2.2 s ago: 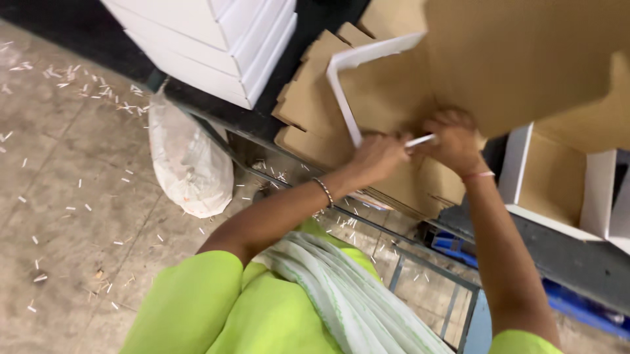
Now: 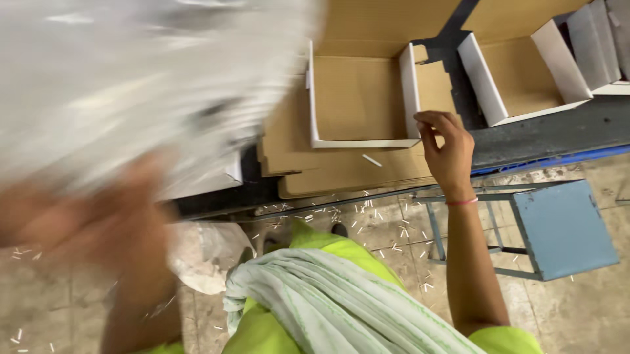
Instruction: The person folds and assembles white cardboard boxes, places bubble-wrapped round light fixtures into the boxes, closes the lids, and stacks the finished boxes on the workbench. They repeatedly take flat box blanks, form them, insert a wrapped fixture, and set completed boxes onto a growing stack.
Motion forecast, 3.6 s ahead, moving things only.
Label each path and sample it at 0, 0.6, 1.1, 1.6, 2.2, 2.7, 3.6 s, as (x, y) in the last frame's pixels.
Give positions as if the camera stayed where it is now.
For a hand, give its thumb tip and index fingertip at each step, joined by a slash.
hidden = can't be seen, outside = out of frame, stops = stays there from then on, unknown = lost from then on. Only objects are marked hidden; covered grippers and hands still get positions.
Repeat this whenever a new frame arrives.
white cardboard box: (362, 96) (358, 97) (358, 97) (362, 96) (362, 109) (369, 95) (376, 39)
wrapped round light fixture: (148, 84) (362, 99) (361, 103) (361, 103) hidden hidden hidden
left hand: (132, 165)/(46, 131) (331, 80)/(322, 59) unknown
right hand: (422, 121)/(418, 113) (378, 184)/(376, 163) (457, 29)/(464, 25) (438, 21)/outside (421, 154)/(413, 108) (432, 127)/(433, 92) outside

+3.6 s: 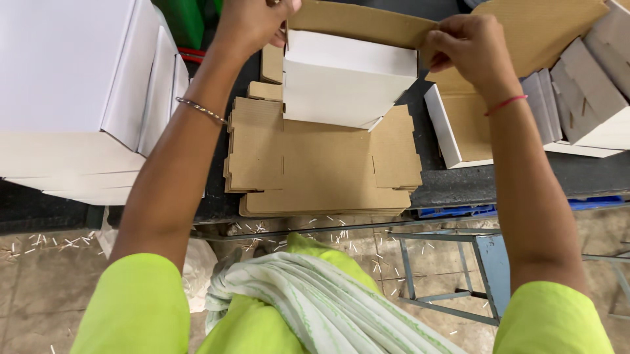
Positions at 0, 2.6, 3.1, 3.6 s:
white cardboard box: (345, 79) hidden (352, 143) (358, 148)
right hand: (434, 33)/(431, 40) (415, 120)/(380, 133) (408, 149)/(394, 145) (407, 159)/(388, 149)

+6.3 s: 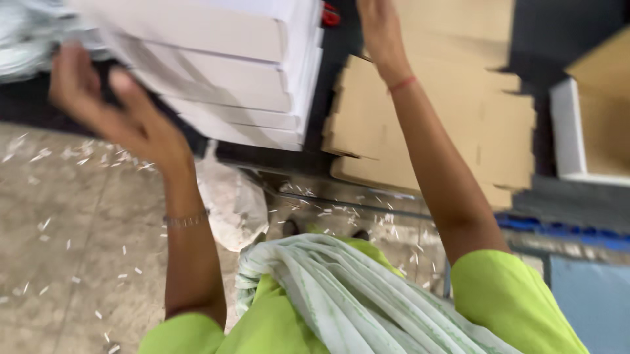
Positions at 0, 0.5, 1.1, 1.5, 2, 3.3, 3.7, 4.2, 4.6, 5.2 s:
white cardboard box (folding blank): (438, 113) (445, 122) (460, 127) (450, 115) (437, 118) (422, 128) (423, 131) (432, 122) (431, 127) (426, 127)
left hand: (138, 77)/(94, 52) (342, 147)/(322, 120) (339, 136)/(318, 117) (345, 131)/(346, 121) (425, 174)/(412, 137) (415, 89)/(410, 71) (409, 36)/(407, 52) (347, 74)/(356, 70) (382, 212)/(382, 186) (383, 178)/(378, 162)

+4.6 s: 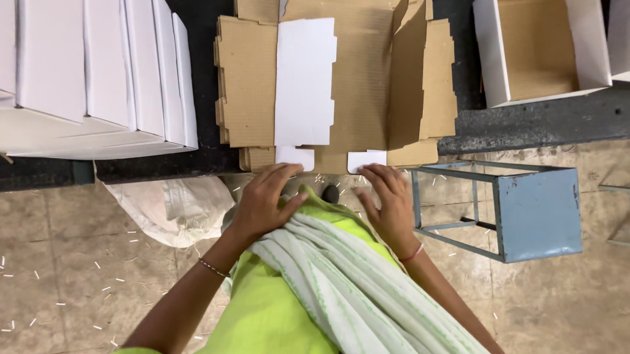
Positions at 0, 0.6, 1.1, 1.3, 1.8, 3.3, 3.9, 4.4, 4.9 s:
white cardboard box (folding blank): (340, 84) (335, 85) (333, 86) (331, 81) (341, 76) (357, 82) stops
left hand: (304, 194)/(298, 166) (300, 155)/(289, 140) (241, 108)/(233, 95) (244, 114)/(237, 99) (197, 82)/(245, 67) outside/(309, 5) (300, 36)/outside (322, 46)/(288, 19) (301, 47)/(285, 19)
right hand: (359, 191)/(362, 174) (311, 209)/(312, 158) (312, 205)/(306, 155) (315, 206)/(317, 155) (356, 150)/(343, 139) (358, 146)/(353, 137) (358, 144)/(338, 127) (343, 148)/(332, 136) (331, 156)/(336, 138)

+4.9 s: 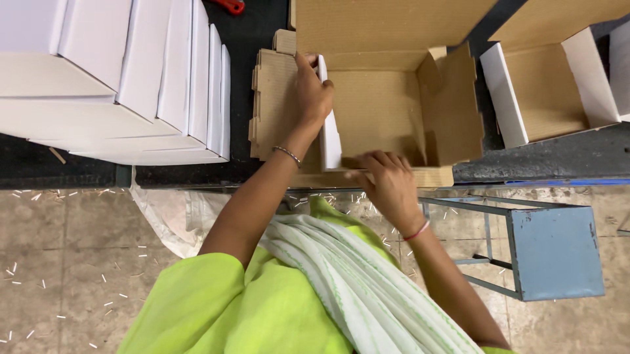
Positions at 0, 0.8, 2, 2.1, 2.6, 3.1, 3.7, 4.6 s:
white cardboard box (folding blank): (379, 113) (406, 82) (367, 96) (368, 94) (366, 99) (367, 95) (365, 92) (354, 92)
left hand: (327, 79)/(315, 55) (380, 138)/(370, 118) (351, 153)/(347, 148) (361, 150)/(350, 144) (375, 170)/(368, 158) (381, 170)/(368, 165) (366, 133)/(359, 110) (376, 146)/(368, 140)
right hand: (351, 174)/(356, 159) (383, 142)/(395, 138) (436, 168)/(437, 145) (446, 162)/(440, 136) (439, 154)/(423, 141) (460, 148)/(426, 136) (425, 107)/(413, 105) (387, 144)/(394, 130)

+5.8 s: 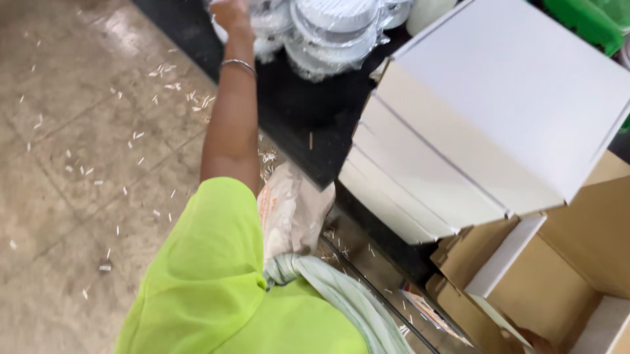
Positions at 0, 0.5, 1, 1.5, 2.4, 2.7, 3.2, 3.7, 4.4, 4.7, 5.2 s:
white cardboard box (folding blank): (551, 290) (554, 308) (543, 296) (510, 274) (510, 274) (510, 274) (510, 274) (517, 273) (512, 285) (515, 276) (606, 283)
wrapped round light fixture: hidden hidden hidden hidden (525, 257) (609, 278) (537, 287) (546, 297) hidden hidden hidden
right hand: (504, 316)/(513, 312) (507, 322)/(522, 322) (511, 333)/(527, 325) outside outside outside outside outside outside outside outside

